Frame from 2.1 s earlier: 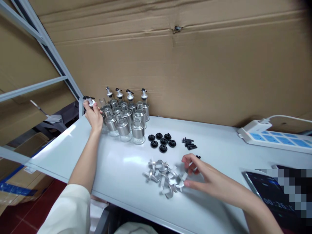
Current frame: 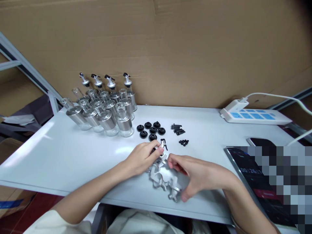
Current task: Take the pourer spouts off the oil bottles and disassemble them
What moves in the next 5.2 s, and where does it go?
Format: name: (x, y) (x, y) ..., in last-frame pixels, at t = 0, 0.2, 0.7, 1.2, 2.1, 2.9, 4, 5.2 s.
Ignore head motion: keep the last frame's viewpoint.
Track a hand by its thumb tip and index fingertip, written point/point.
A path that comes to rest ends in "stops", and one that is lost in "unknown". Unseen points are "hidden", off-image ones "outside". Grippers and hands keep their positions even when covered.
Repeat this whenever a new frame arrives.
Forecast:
silver pourer spout body: (161, 148) (162, 148) (162, 149) (164, 156) (173, 183) (170, 174) (161, 160) (161, 160)
black ribbed spout stopper: hidden hidden hidden (156, 161) (164, 186) (161, 177) hidden hidden
black spout lever: (165, 144) (165, 145) (165, 145) (171, 154) (177, 158) (185, 135) hidden hidden
small black spout cap: hidden hidden hidden hidden (180, 169) (174, 162) (171, 157) hidden
pile of silver spout bodies: (164, 179) (162, 175) (154, 177) (160, 178) stops
left hand: (163, 147)/(161, 154) (163, 147)/(161, 155) (163, 149)/(160, 154) (169, 173)/(163, 160) (178, 193)/(172, 181) (176, 184)/(169, 172) (158, 165)/(164, 159) (160, 158)/(160, 158)
right hand: (182, 200)/(174, 172) (177, 183)/(173, 171) (166, 176)/(172, 165) (165, 165)/(165, 147) (185, 150)/(185, 162) (191, 134)/(186, 134) (172, 157)/(168, 154) (188, 132)/(186, 135)

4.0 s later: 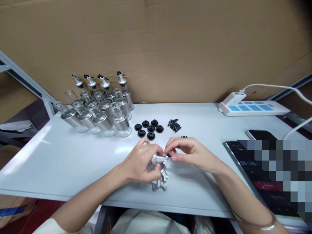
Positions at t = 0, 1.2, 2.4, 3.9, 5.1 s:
silver pourer spout body: (159, 159) (159, 159) (160, 158) (165, 158) (160, 148)
black ribbed spout stopper: hidden hidden hidden (160, 157) (157, 148)
left hand: (156, 164)/(162, 158) (159, 157)/(159, 157) (161, 158)/(161, 155) (163, 159)/(157, 154) (157, 144)/(154, 151)
right hand: (170, 155)/(166, 153) (185, 129)/(184, 132) (163, 161)/(164, 159) (166, 158)/(168, 168) (167, 153)/(161, 151)

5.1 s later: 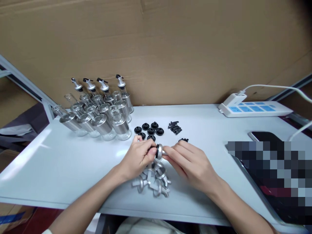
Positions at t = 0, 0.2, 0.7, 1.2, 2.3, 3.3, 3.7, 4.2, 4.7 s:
silver pourer spout body: (160, 151) (162, 152) (169, 156) (168, 151) (170, 135) hidden hidden hidden hidden
black ribbed spout stopper: (156, 151) (156, 152) (159, 155) (158, 149) (158, 138) stops
pile of silver spout bodies: (153, 179) (153, 179) (153, 179) (153, 179) (153, 179) (152, 176) (152, 175) (152, 172) (152, 172)
left hand: (156, 147)/(154, 154) (157, 152)/(156, 152) (161, 161)/(160, 151) (159, 152)/(159, 147) (156, 141)/(160, 135) (146, 187)/(154, 144) (152, 199)/(152, 154) (118, 146)/(119, 135) (123, 144)/(126, 134)
right hand: (167, 157)/(162, 155) (167, 154)/(164, 159) (168, 152)/(171, 162) (169, 149)/(172, 162) (174, 138)/(171, 144) (163, 175)/(162, 144) (155, 196)/(160, 154) (146, 125)/(146, 113) (124, 100)/(123, 91)

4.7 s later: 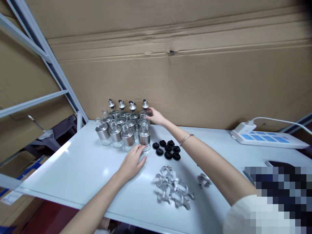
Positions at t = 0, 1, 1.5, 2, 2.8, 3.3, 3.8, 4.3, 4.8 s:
steel-sleeved glass bottle with spout: (146, 114) (146, 133) (142, 135) stops
steel-sleeved glass bottle with spout: (134, 117) (134, 117) (134, 117) (134, 117) (129, 122) (124, 128) (128, 134) (129, 137) (129, 137)
open steel-sleeved glass bottle: (144, 135) (143, 123) stops
open steel-sleeved glass bottle: (128, 136) (128, 136) (129, 136) (130, 136) (133, 132) hidden hidden hidden hidden
left hand: (146, 156)/(148, 148) (132, 147)/(130, 144) (128, 148)/(126, 139) (128, 147)/(130, 140) (133, 146)/(131, 139) (118, 145)/(111, 133) (123, 144)/(112, 130) (121, 144)/(117, 135) (121, 144)/(122, 136)
right hand: (146, 118)/(146, 110) (148, 134)/(147, 126) (142, 137)/(143, 129) (137, 107)/(136, 102) unknown

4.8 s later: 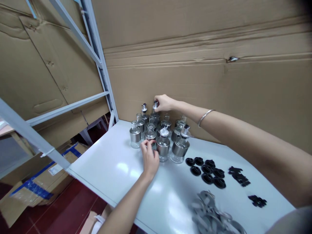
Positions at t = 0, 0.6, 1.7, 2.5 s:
steel-sleeved glass bottle with spout: (155, 117) (145, 132) (151, 139) (151, 139)
left hand: (153, 152)/(155, 142) (132, 143)/(129, 137) (142, 140)/(130, 130) (143, 143)/(133, 132)
right hand: (156, 110)/(155, 104) (145, 113)/(144, 105) (146, 111)/(142, 101) (145, 100)/(140, 101)

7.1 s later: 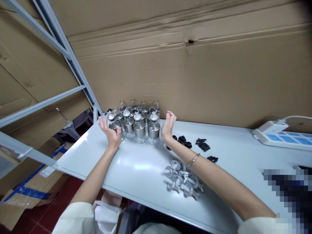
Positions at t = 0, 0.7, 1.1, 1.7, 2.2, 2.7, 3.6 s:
steel-sleeved glass bottle with spout: (154, 129) (153, 129) (153, 129) (153, 132) (153, 132) (147, 151) (213, 141)
left hand: (121, 128)/(106, 118) (104, 118)/(117, 117) (102, 119)/(103, 116) (141, 134)/(138, 128) (142, 134)/(139, 128) (142, 149)/(139, 133) (241, 155)/(231, 136)
right hand: (168, 114)/(166, 112) (151, 116)/(152, 112) (149, 115)/(151, 115) (149, 118)/(153, 115) (149, 119)/(153, 117) (139, 139)/(142, 133) (213, 124)/(229, 120)

